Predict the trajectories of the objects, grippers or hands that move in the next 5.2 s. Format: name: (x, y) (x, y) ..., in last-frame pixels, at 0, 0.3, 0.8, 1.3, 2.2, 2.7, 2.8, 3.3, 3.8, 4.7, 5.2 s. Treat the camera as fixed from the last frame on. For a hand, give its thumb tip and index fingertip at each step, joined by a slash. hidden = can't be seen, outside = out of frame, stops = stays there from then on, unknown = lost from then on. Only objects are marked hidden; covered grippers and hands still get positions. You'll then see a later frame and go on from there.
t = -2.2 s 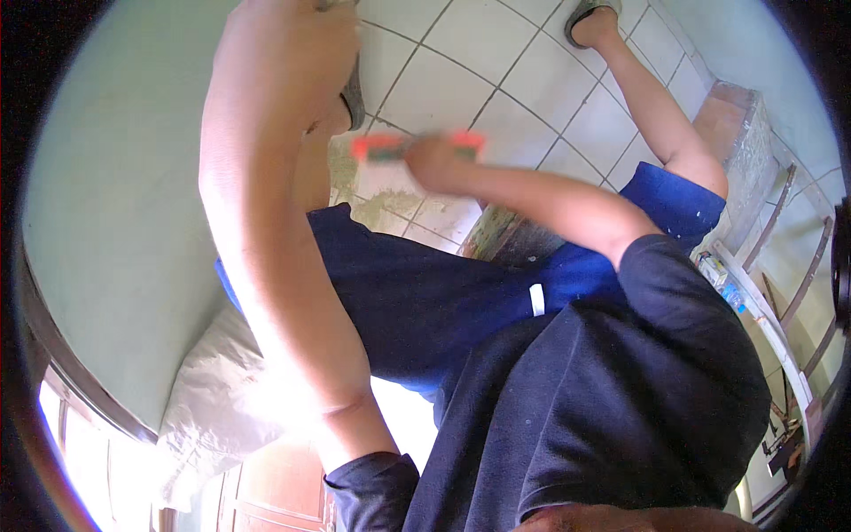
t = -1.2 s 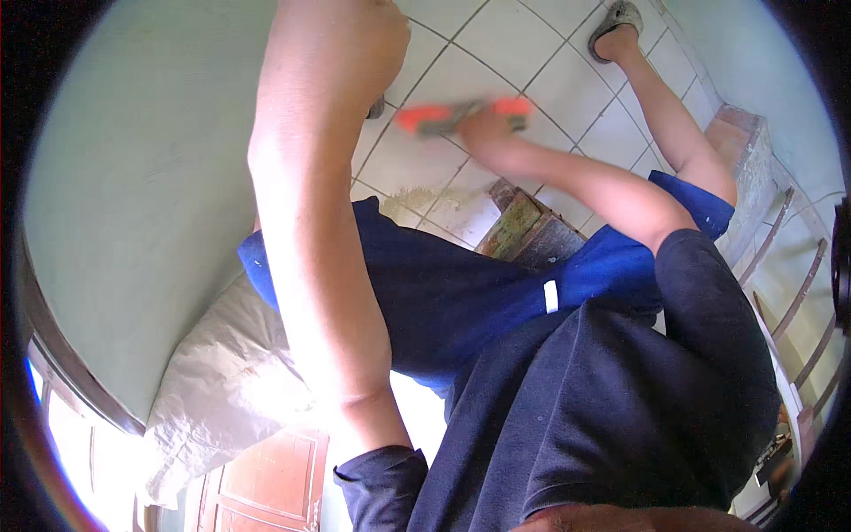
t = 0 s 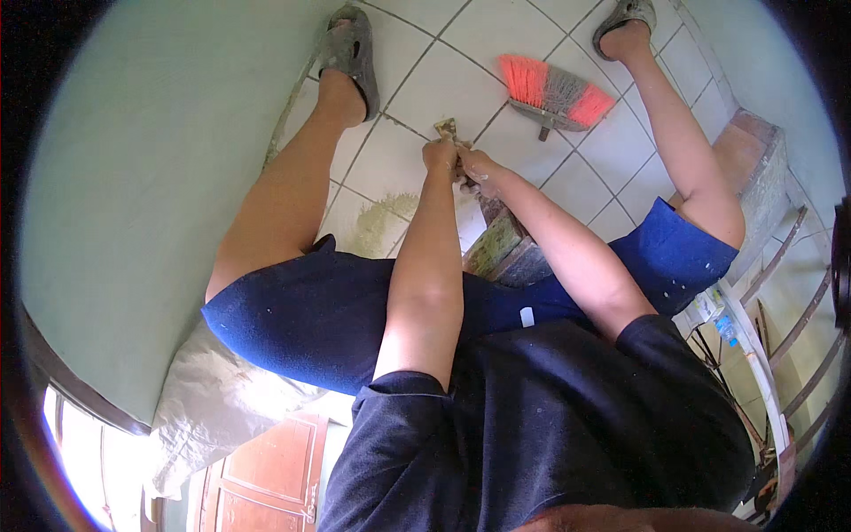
wooden-handled metal scraper: (451, 140) (451, 130) (447, 131) (441, 140) (428, 132) (415, 119) (410, 122) (419, 120) (424, 101) (481, 129) (482, 148)
left hand: (450, 132)/(457, 142) (450, 121)/(458, 132) (442, 124)/(451, 139) (431, 127)/(441, 144) (428, 123)/(428, 136) (413, 112)/(423, 123) (410, 117)/(420, 129) (414, 110)/(422, 125) (423, 91)/(429, 106) (478, 125)/(481, 139) (481, 140)/(479, 158)
right hand: (454, 143)/(450, 169) (456, 144)/(456, 159) (454, 150)/(454, 158) (445, 147)/(450, 157) (429, 144)/(432, 149) (418, 149)/(425, 152) (414, 143)/(419, 147) (419, 129)/(425, 136) (430, 127)/(435, 130) (487, 150)/(482, 161) (489, 155)/(487, 168)

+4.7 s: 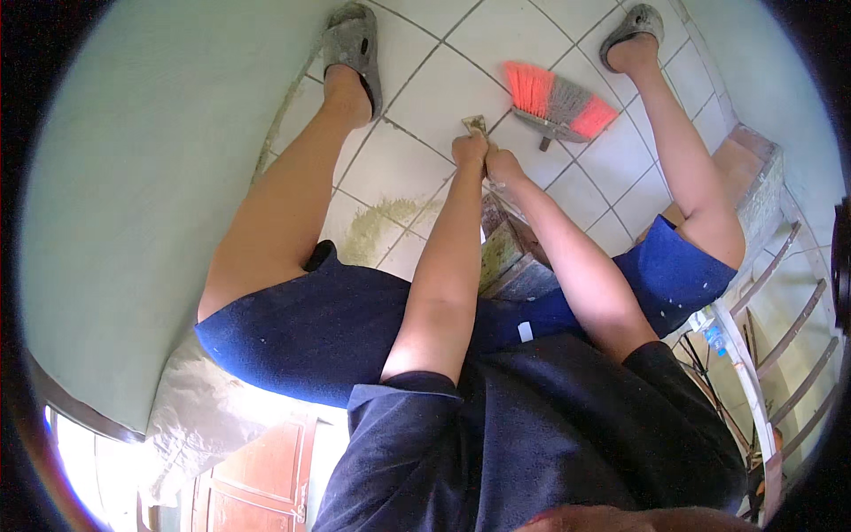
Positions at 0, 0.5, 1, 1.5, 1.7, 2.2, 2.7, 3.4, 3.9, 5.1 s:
wooden-handled metal scraper: (480, 134) (480, 154) (452, 144) (450, 148) (451, 167) (434, 161) (442, 162) (443, 121) (413, 101) (391, 102)
left hand: (478, 130)/(479, 145) (479, 146)/(476, 163) (444, 147)/(465, 152) (442, 144)/(454, 154) (448, 155)/(456, 170) (435, 160)/(444, 164) (436, 154)/(446, 163) (444, 120)/(447, 129) (235, 131)/(212, 127) (210, 153)/(195, 135)
right hand: (487, 157)/(481, 168) (488, 163)/(485, 175) (464, 172)/(468, 177) (458, 173)/(462, 174) (460, 185)/(465, 188) (451, 186)/(453, 189) (454, 177)/(459, 183) (452, 136)/(464, 120) (420, 116)/(420, 114) (401, 122)/(405, 122)

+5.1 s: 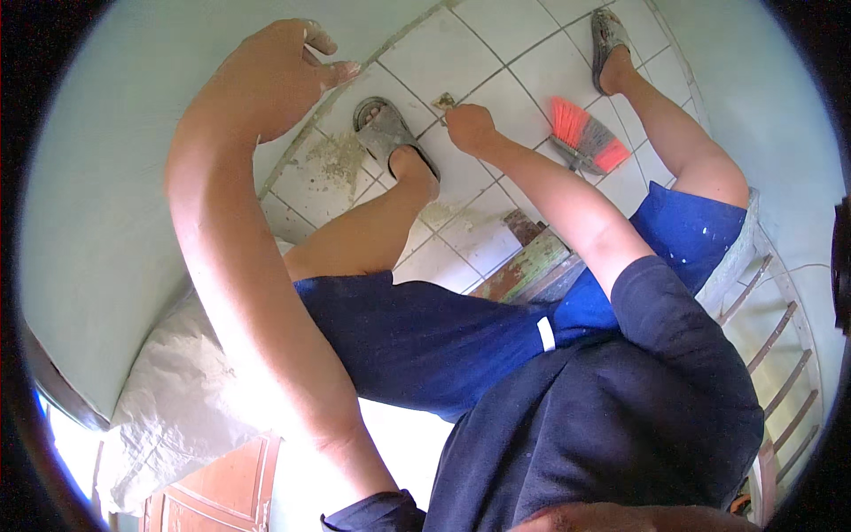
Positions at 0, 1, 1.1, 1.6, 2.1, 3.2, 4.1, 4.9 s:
wooden-handled metal scraper: (449, 108) (443, 102) (446, 111) (430, 122) (412, 113) (414, 104) (460, 84) (413, 53)
right hand: (456, 128)/(458, 130) (447, 126)/(452, 127) (445, 123)/(449, 125) (435, 139)/(438, 140) (426, 137)/(429, 138) (428, 126)/(431, 128) (466, 92)/(465, 90) (422, 68)/(425, 69)

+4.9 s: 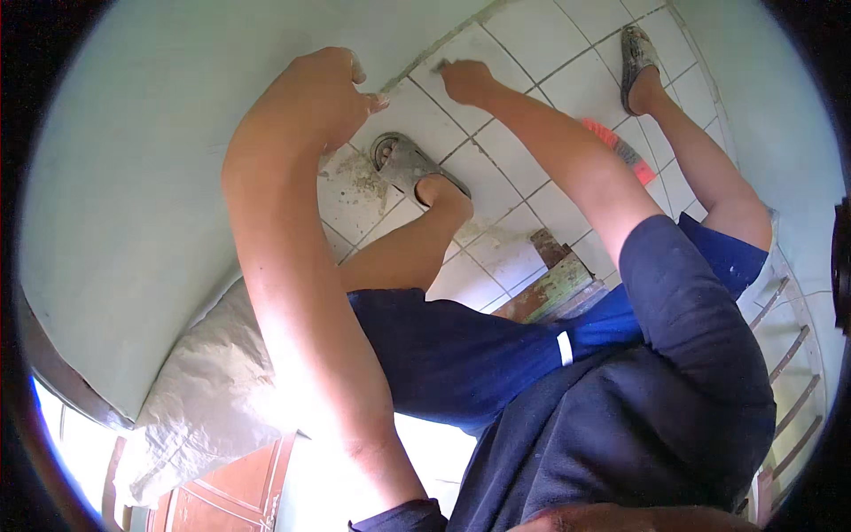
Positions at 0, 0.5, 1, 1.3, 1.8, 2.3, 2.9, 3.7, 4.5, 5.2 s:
wooden-handled metal scraper: (444, 69) (447, 86) (449, 89) (497, 129) (503, 64) (477, 32) (498, 50) (508, 134) (495, 151) (519, 123)
left hand: (378, 101)/(345, 82) (377, 101)/(346, 79) (378, 103)/(347, 81) (385, 100)/(355, 79) (406, 91)/(377, 66) (405, 95)/(378, 72) (418, 89)/(389, 66) (416, 98)/(388, 73) (427, 97)/(396, 68) (430, 101)/(398, 69)
right hand: (454, 85)/(456, 86) (454, 104)/(457, 105) (457, 109)/(460, 110) (505, 147)/(505, 145) (514, 78)/(514, 76) (491, 42)/(486, 37) (511, 62)/(510, 60) (518, 158)/(514, 149) (500, 171)/(501, 173) (525, 148)/(525, 147)

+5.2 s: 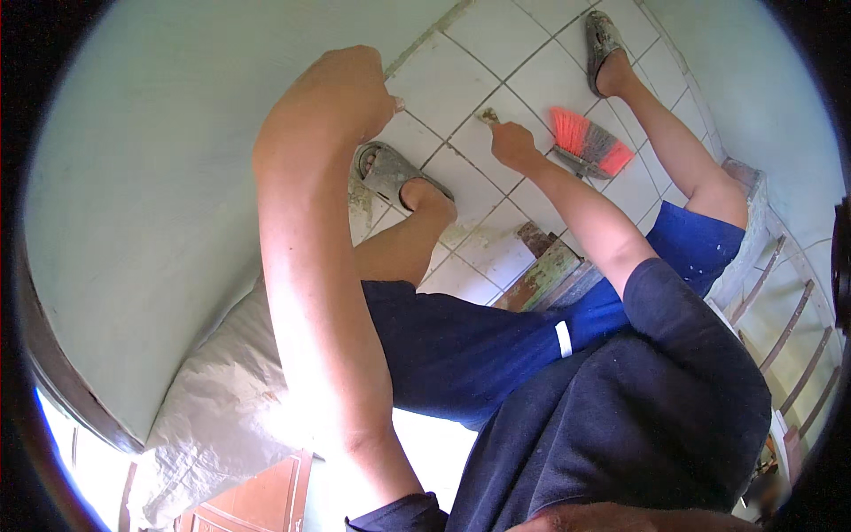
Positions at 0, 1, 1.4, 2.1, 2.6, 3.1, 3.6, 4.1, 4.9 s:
wooden-handled metal scraper: (492, 122) (529, 176) (528, 186) (502, 179) (495, 178) (445, 61) (495, 77) (478, 80) (555, 93)
left hand: (392, 107)/(361, 82) (411, 89)/(387, 63) (410, 87)/(384, 60) (413, 88)/(387, 62) (408, 86)/(379, 61) (355, 118)/(333, 100) (383, 107)/(356, 87) (381, 108)/(357, 86) (544, 109)/(540, 82)
right hand: (501, 146)/(501, 145) (534, 189)/(534, 188) (538, 202)/(537, 202) (512, 196)/(513, 196) (504, 197)/(503, 194) (451, 72)/(453, 73) (505, 87)/(503, 84) (492, 95)/(489, 94) (561, 67)/(548, 83)

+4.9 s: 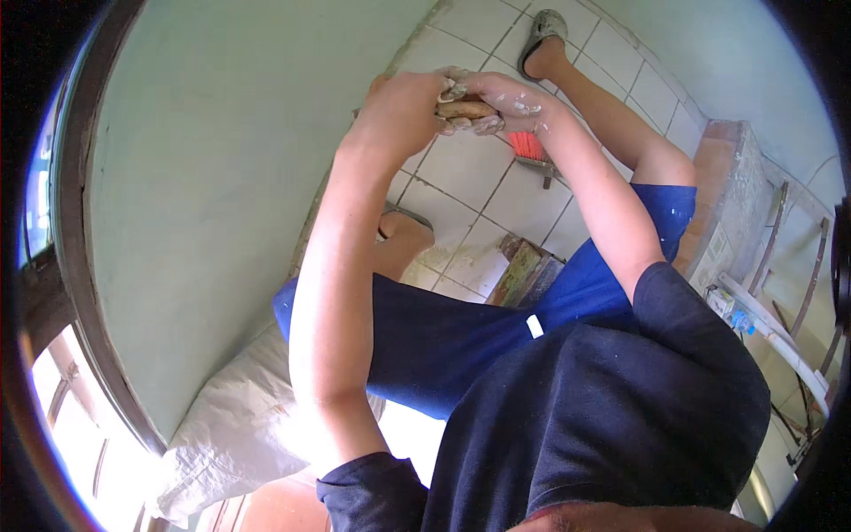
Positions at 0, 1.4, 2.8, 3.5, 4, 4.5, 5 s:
orange and gray broom head: (531, 149) (561, 130) (412, 152) (385, 157) (459, 61) (369, 185) (410, 135)
wooden-handled metal scraper: (452, 109) (366, 105) (330, 99) (320, 119) (318, 128) (317, 122) (308, 129)
left hand: (445, 126)/(437, 104) (359, 126)/(344, 115) (327, 120)/(311, 109) (314, 141)/(301, 134) (311, 152)/(296, 146) (317, 145)/(300, 139) (308, 152)/(289, 147)
right hand: (451, 85)/(444, 103) (550, 114)/(564, 104) (412, 162)/(398, 139) (381, 188)/(382, 185) (447, 66)/(448, 63) (362, 209)/(362, 204) (389, 144)/(393, 139)

